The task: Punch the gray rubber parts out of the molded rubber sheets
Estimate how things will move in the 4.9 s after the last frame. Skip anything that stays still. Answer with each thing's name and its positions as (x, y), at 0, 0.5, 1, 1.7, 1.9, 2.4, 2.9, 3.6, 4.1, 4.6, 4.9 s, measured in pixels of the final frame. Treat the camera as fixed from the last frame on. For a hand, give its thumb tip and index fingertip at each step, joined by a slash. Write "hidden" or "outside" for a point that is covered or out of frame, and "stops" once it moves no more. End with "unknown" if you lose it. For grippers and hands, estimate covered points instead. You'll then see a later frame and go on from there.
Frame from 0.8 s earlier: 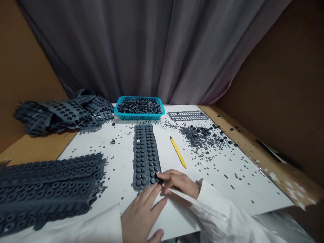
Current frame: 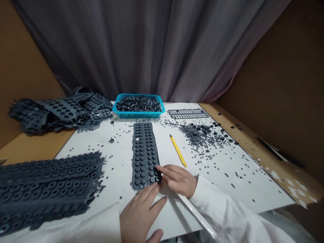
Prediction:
white stick-like pick tool: (188, 205) (191, 190) (187, 200) (187, 179) (186, 179) (182, 185) (185, 169) (181, 178) (184, 161) (180, 173) (182, 159)
left hand: (154, 229)/(166, 199) (156, 228)/(166, 199) (157, 230)/(166, 199) (161, 229)/(165, 199) (161, 230)/(166, 199) (164, 228)/(165, 198) (156, 206)/(165, 197) (153, 204)/(164, 193) (157, 200)/(165, 191) (154, 201)/(164, 195) (156, 201)/(164, 195)
right hand: (164, 179)/(165, 184) (164, 184)/(164, 184) (162, 179)/(163, 181) (162, 174)/(164, 175) (162, 175)/(163, 175) (159, 172)/(160, 172) (164, 163)/(165, 165) (159, 169)/(159, 168) (165, 155)/(165, 157) (158, 161)/(158, 162) (165, 148)/(164, 150)

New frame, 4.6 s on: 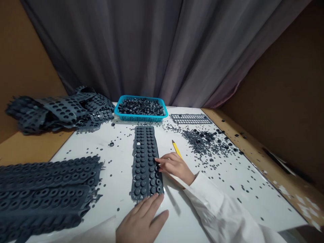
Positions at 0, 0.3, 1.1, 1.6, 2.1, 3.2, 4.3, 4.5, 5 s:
white stick-like pick tool: (183, 184) (186, 168) (179, 178) (180, 167) (179, 158) (178, 154) (176, 148) (175, 149) (175, 142)
left hand: (154, 214)/(165, 208) (156, 215)/(166, 208) (158, 218)/(165, 210) (160, 223)/(165, 210) (157, 219)/(164, 208) (162, 221)/(165, 208) (160, 218)/(165, 208) (160, 221)/(165, 209) (161, 218)/(167, 208)
right hand: (160, 169)/(160, 170) (167, 155)/(166, 158) (159, 159)/(160, 161) (165, 150)/(164, 153) (160, 155)/(162, 158) (162, 149)/(162, 151) (158, 148)/(159, 150) (157, 148)/(158, 150) (160, 139)/(160, 142)

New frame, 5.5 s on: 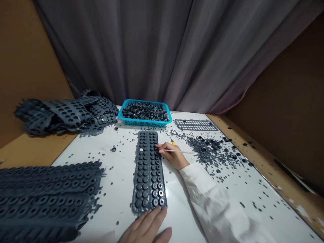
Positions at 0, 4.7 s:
white stick-like pick tool: (177, 151) (172, 141)
right hand: (160, 151)/(161, 153) (159, 139)/(159, 139)

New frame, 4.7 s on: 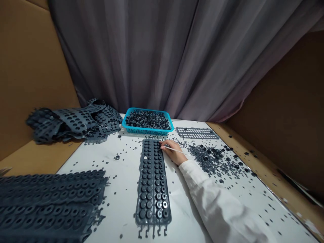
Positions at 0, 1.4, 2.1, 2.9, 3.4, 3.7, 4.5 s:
white stick-like pick tool: (175, 150) (173, 144) (173, 143) (173, 146) (177, 144) (200, 156) (203, 233)
right hand: (162, 147)/(162, 148) (163, 143)/(164, 145) (164, 142)/(165, 144) (162, 143)/(162, 144) (169, 138)/(168, 138) (177, 152)/(177, 155) (168, 228)/(167, 224)

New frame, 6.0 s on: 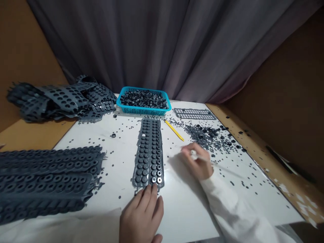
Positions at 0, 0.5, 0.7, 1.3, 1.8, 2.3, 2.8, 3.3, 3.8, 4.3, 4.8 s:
white stick-like pick tool: (196, 156) (191, 188) (192, 194) (188, 207) (187, 202) (215, 152) (188, 182) (183, 193) (196, 168) (185, 172) (189, 169)
left hand: (168, 228)/(162, 199) (166, 231)/(161, 198) (166, 233)/(161, 198) (168, 222)/(161, 199) (169, 231)/(162, 199) (170, 226)/(161, 197) (171, 230)/(162, 197) (171, 237)/(162, 198) (170, 229)/(162, 196) (149, 173)/(151, 174) (151, 172)/(152, 173)
right hand: (184, 150)/(183, 152) (165, 189)/(163, 187) (163, 192)/(161, 188) (159, 184)/(164, 190) (160, 173)/(161, 179) (190, 141)/(189, 143) (162, 180)/(161, 180) (162, 168)/(157, 169) (169, 161)/(168, 163) (162, 176)/(161, 176) (164, 172)/(164, 173)

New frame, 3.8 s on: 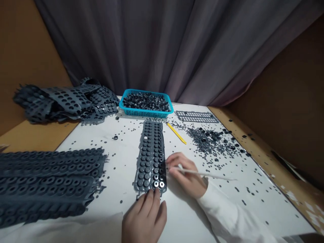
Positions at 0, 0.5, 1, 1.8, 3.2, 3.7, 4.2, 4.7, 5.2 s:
white stick-like pick tool: (199, 173) (188, 177) (192, 175) (210, 164) (190, 171) (192, 180) (192, 183) (192, 186) (198, 177)
left hand: (173, 238)/(164, 202) (151, 178)/(153, 179) (153, 176)/(154, 177) (154, 172)/(155, 175) (155, 177)/(156, 175) stops
right hand: (172, 165)/(171, 167) (165, 181)/(164, 180) (167, 177)/(166, 178) (182, 153)/(181, 155) (169, 170)/(159, 167) (164, 181)/(163, 180) (163, 180)/(161, 180) (163, 180)/(161, 181) (170, 166)/(168, 167)

